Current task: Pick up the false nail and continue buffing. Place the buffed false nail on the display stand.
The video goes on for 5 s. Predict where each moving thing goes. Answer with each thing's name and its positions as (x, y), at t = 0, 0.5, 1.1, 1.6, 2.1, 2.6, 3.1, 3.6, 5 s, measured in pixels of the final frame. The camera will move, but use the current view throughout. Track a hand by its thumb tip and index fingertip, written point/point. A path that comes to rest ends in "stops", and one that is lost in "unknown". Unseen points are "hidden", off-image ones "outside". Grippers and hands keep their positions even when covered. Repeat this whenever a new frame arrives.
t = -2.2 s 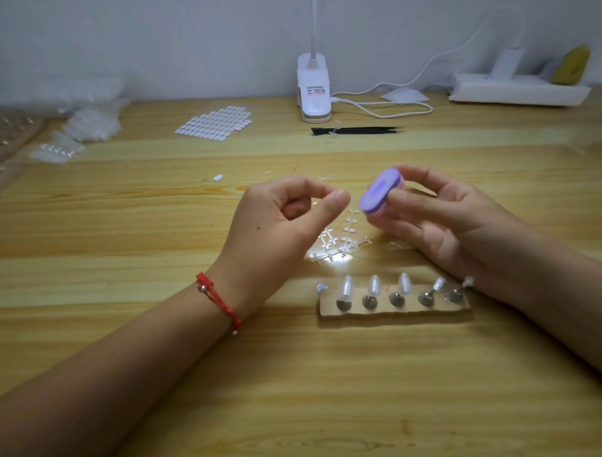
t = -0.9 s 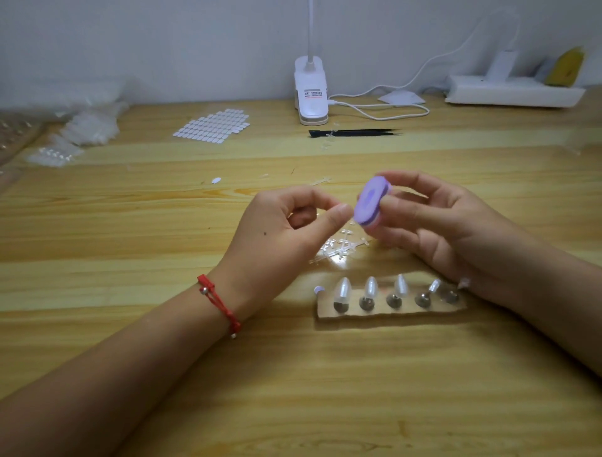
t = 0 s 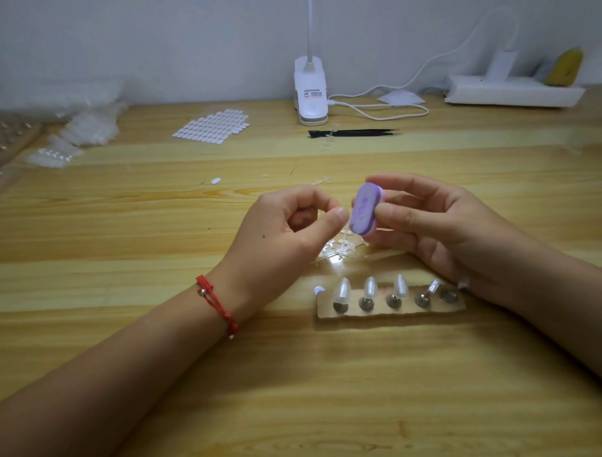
purple and pink nail buffer: (366, 208) (365, 212) (367, 218) (367, 217) (369, 214) (366, 212) (366, 212) (379, 193) (451, 198)
clear false nail: (349, 214) (353, 217) (361, 224) (367, 233) (360, 219) (353, 210) (350, 204) (366, 228) (427, 243)
left hand: (350, 211)/(344, 228) (349, 215)/(344, 232) (363, 222)/(361, 234) (367, 228)/(360, 240) (360, 215)/(354, 229) (350, 206)/(348, 222) (349, 204)/(343, 219) (373, 229)/(362, 239) (442, 258)/(430, 223)
right hand: (384, 218)/(361, 189) (382, 216)/(355, 184) (379, 213)/(348, 189) (379, 212)/(347, 189) (384, 209)/(352, 188) (382, 210)/(352, 187) (380, 209)/(351, 186) (394, 191)/(367, 170) (407, 172)/(398, 179)

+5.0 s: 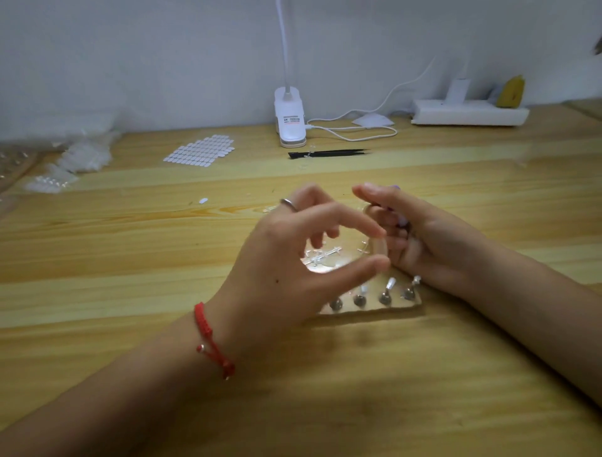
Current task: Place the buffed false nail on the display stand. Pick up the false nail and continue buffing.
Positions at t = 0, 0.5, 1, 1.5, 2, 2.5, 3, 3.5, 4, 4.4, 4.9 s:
purple and pink nail buffer: (400, 209) (394, 207) (393, 208) (393, 208) (393, 209) (397, 210) (398, 200) (386, 231) (405, 202) (414, 200) (410, 200)
clear false nail: (379, 247) (390, 282) stops
clear plastic nail sprue: hidden hidden hidden hidden hidden hidden hidden (362, 264) (370, 281) (368, 276) (366, 259)
left hand: (389, 259)/(381, 231) (402, 295)/(402, 271) (404, 296)/(407, 277) (408, 299)/(402, 270) (328, 314)/(323, 252) (296, 260)/(307, 222) (339, 261)/(333, 255) (336, 197)/(329, 201) (367, 251)/(360, 239) (368, 262)/(369, 258) (360, 229)/(346, 235)
right hand: (363, 189)/(356, 194) (359, 194)/(354, 195) (355, 195)/(353, 198) (359, 195)/(351, 196) (359, 195)/(354, 195) (366, 188)/(370, 187) (385, 167)/(364, 185) (342, 207)/(372, 227) (387, 169)/(393, 190) (400, 169)/(406, 186) (394, 169)/(400, 188)

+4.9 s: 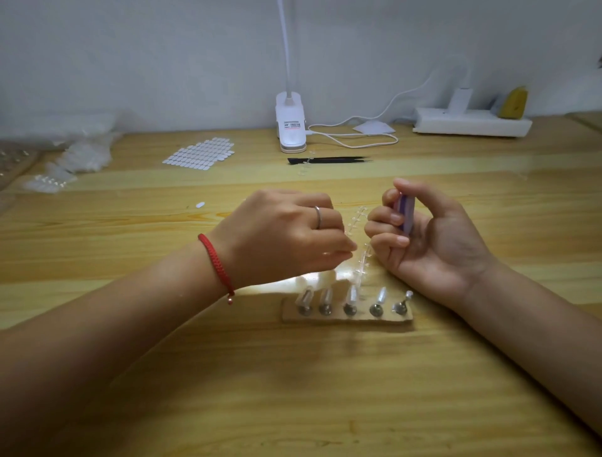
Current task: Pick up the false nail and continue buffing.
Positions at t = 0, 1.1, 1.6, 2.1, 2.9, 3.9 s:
purple and pink nail buffer: (405, 213) (391, 213) (386, 214) (390, 213) (330, 227) (336, 223)
clear false nail: hidden (343, 221) (344, 223) (332, 211) (326, 225) (332, 231)
clear plastic nail sprue: (360, 270) (363, 258) (359, 258) (357, 257) hidden hidden
left hand: (355, 240)/(341, 246) (343, 218)/(347, 218) (351, 231)/(351, 236) (336, 213)/(326, 225) (323, 224)/(327, 232) (327, 229)/(329, 239)
right hand: (390, 181)/(396, 200) (351, 218)/(380, 217) (350, 220)/(385, 223) (347, 225)/(378, 216) (342, 228)/(322, 206) (343, 225)/(321, 206)

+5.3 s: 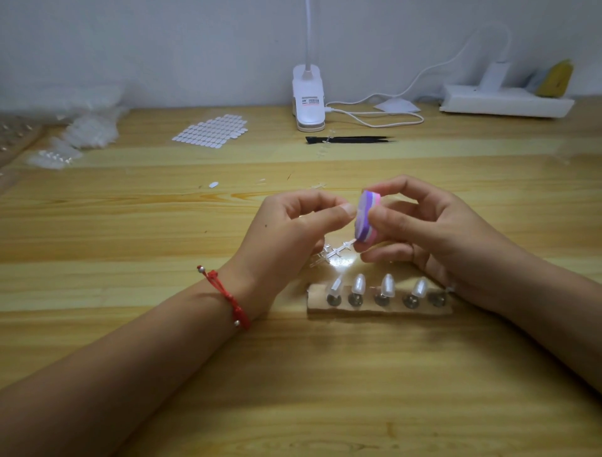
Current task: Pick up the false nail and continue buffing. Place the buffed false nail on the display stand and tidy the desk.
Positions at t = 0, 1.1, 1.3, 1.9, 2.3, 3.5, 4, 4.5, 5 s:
purple and pink nail buffer: (368, 216) (371, 214) (371, 214) (367, 223) (375, 202) (445, 199) (447, 213) (543, 149) (562, 286)
clear false nail: (357, 210) (360, 218) (357, 214) (351, 206) (357, 215) (369, 199) (371, 207) (436, 164) (458, 284)
left hand: (351, 211)/(354, 221) (355, 216)/(359, 227) (353, 211)/(356, 223) (350, 208)/(352, 220) (352, 212)/(353, 225) (367, 200)/(368, 204) (370, 213)/(374, 215) (361, 206)/(372, 225) (373, 212)/(375, 231)
right hand: (378, 220)/(359, 201) (379, 220)/(362, 198) (377, 224)/(366, 202) (370, 228)/(369, 205) (386, 208)/(365, 189) (376, 197)/(376, 200) (373, 215)/(368, 189) (436, 176)/(429, 155) (471, 318)/(453, 280)

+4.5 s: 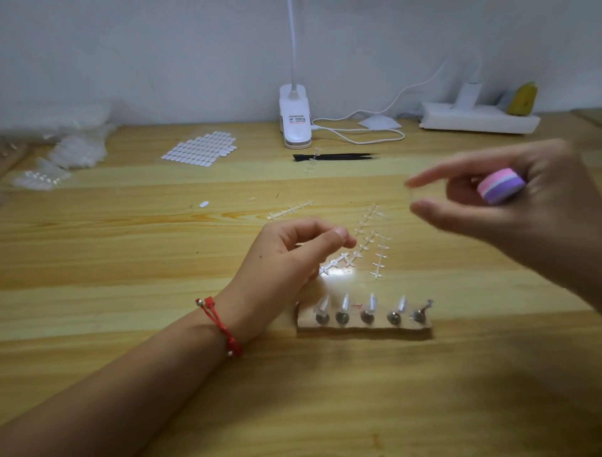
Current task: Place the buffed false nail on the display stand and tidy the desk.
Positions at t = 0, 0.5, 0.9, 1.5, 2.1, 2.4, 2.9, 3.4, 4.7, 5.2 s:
purple and pink nail buffer: (500, 186) (523, 305) (516, 306) (483, 217) (407, 253) stops
clear false nail: (411, 195) (434, 303) (430, 303) (442, 306) (442, 306) hidden hidden hidden hidden hidden
nail display stand with five pegs: (364, 318) (364, 318) (364, 318) (364, 318) (385, 319) (601, 242) outside outside outside outside
left hand: (346, 229)/(356, 247) (357, 236)/(359, 253) (352, 235)/(359, 253) (353, 236)/(361, 255) (362, 241)/(359, 256) (548, 269)/(547, 262) outside outside outside unknown
right hand: (409, 210)/(404, 189) (444, 338)/(429, 301) (439, 334)/(425, 303) (470, 214)/(442, 215) (431, 348)/(415, 277) outside outside outside outside unknown

